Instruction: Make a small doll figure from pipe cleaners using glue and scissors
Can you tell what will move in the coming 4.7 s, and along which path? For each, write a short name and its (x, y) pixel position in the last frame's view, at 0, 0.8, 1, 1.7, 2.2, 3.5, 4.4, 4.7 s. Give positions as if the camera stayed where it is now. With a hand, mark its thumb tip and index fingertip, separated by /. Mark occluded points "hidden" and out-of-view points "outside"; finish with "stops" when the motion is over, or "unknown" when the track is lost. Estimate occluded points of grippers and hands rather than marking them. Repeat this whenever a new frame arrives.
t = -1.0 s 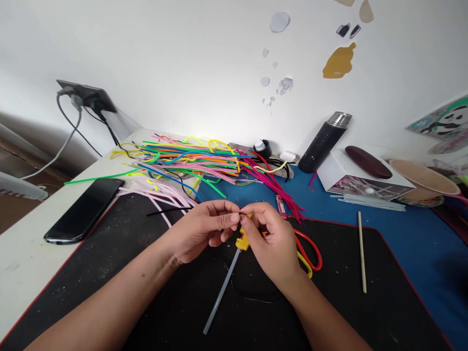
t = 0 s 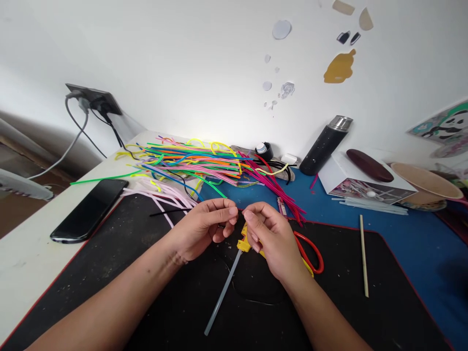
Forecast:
left hand: (242, 211)/(234, 219) (247, 212)/(238, 216) (249, 215)/(237, 218) (246, 208)/(239, 219) (251, 216)/(241, 218) (244, 213)/(237, 220) (243, 209)/(237, 209) (247, 215)/(240, 216)

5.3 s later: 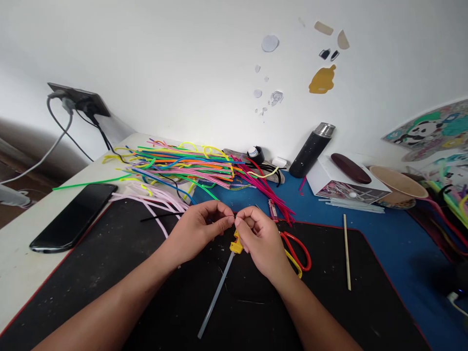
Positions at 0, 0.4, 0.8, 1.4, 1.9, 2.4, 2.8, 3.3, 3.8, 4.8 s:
scissors with red and yellow handles: (291, 249) (291, 249) (291, 249) (280, 242) (282, 245) (282, 245) (286, 250) (282, 262) (276, 268) (255, 270)
short black pipe cleaner piece: (235, 216) (229, 211) (226, 210) (229, 212) (228, 211) (229, 214) (229, 214) (226, 207) (225, 208) (229, 210)
left hand: (240, 217)/(231, 221) (234, 208)/(225, 216) (230, 206)/(223, 215) (232, 209)/(225, 216) (232, 209)/(226, 215) (233, 211)/(226, 217) (234, 211)/(227, 218) (230, 207)/(223, 214) (230, 206)/(223, 214) (231, 209)/(224, 215)
right hand: (233, 218)/(236, 224) (251, 203)/(249, 210) (269, 207)/(268, 213) (293, 260)/(286, 242) (298, 257)/(288, 246) (290, 264)/(283, 248) (289, 263)/(286, 252) (285, 270)/(277, 254) (316, 281)/(257, 257) (244, 278)/(240, 261)

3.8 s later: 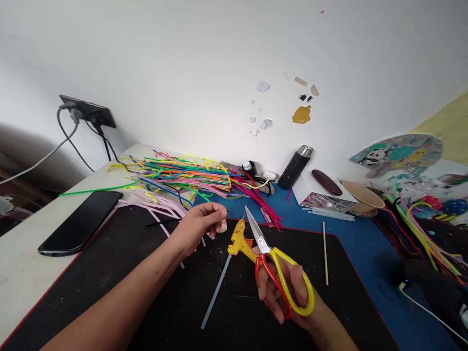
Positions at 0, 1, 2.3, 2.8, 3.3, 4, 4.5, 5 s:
scissors with red and yellow handles: (268, 257) (251, 262) (250, 265) (250, 267) (250, 267) (250, 268) (254, 268) (285, 281)
short black pipe cleaner piece: (227, 213) (231, 214) (230, 214) (231, 214) (231, 215) (231, 214) (236, 215) (269, 226)
left hand: (232, 211)/(225, 218) (234, 213)/(226, 219) (234, 213)/(226, 218) (236, 214)/(226, 220) (236, 214)/(225, 221) (235, 215)/(227, 220) (227, 204)/(226, 213) (234, 209)/(228, 210)
right hand: (297, 265)/(252, 254) (243, 270)/(238, 260) (237, 270)/(235, 260) (236, 270)/(234, 261) (237, 269)/(234, 262) (236, 269)/(234, 262) (238, 270)/(237, 264) (271, 279)/(261, 273)

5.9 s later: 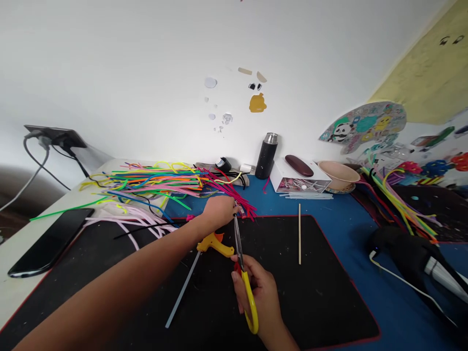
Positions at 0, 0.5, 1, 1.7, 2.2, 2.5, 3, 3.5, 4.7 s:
scissors with red and yellow handles: (243, 269) (242, 271) (239, 267) (195, 243) (192, 240) (189, 246) (186, 247) stops
pink lighter: (240, 209) (216, 205) (179, 200) (148, 197) (153, 204) (158, 210) (159, 213) stops
short black pipe cleaner piece: (235, 215) (233, 217) (232, 214) (184, 194) (180, 192) (175, 200) (169, 205) (168, 205) (163, 207)
left hand: (240, 207)/(232, 213) (242, 209)/(239, 203) (188, 199)/(188, 202) (152, 198)/(161, 203) (164, 200)/(159, 217) (168, 206)/(158, 221) (169, 209)/(161, 224) stops
right hand: (229, 270)/(227, 260) (229, 271)/(226, 261) (228, 269)/(225, 262) (179, 244)/(184, 240) (178, 240)/(182, 239) (175, 249)/(180, 248) (172, 251)/(176, 252) (170, 250)/(174, 252) (174, 251)/(174, 256)

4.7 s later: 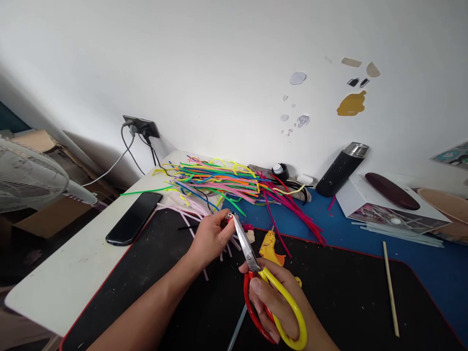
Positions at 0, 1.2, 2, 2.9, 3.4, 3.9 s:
scissors with red and yellow handles: (258, 272) (263, 266) (264, 267) (259, 267) (257, 268) (264, 263)
pink lighter: (228, 217) (228, 216) (216, 209) (219, 212) (219, 211) (215, 208)
short black pipe cleaner piece: (233, 214) (241, 211) (244, 209) (239, 213) (236, 213) (231, 209)
left hand: (237, 217)/(226, 230) (238, 216)/(228, 228) (235, 209)/(233, 210) (240, 213)/(236, 218) (236, 213)/(232, 219) (233, 210)/(228, 214)
right hand: (253, 274)/(239, 271) (255, 269)/(245, 266) (254, 269)/(246, 263) (249, 271)/(243, 263) (244, 275)/(241, 262) (253, 269)/(247, 256)

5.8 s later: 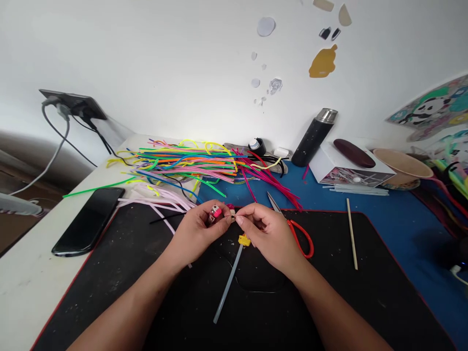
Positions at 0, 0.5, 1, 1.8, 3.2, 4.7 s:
pink lighter: (215, 213) (217, 213) (218, 214) (218, 216) (219, 217) (226, 227)
left hand: (235, 218)/(229, 221) (237, 220)/(229, 224) (236, 223)/(229, 226) (238, 223)/(229, 228) (238, 223)/(233, 225) (227, 232)/(231, 228)
right hand: (236, 216)/(235, 222) (237, 221)/(234, 222) (237, 225)/(235, 226) (238, 226)/(237, 227) (241, 224)/(240, 227) (239, 228)/(239, 229)

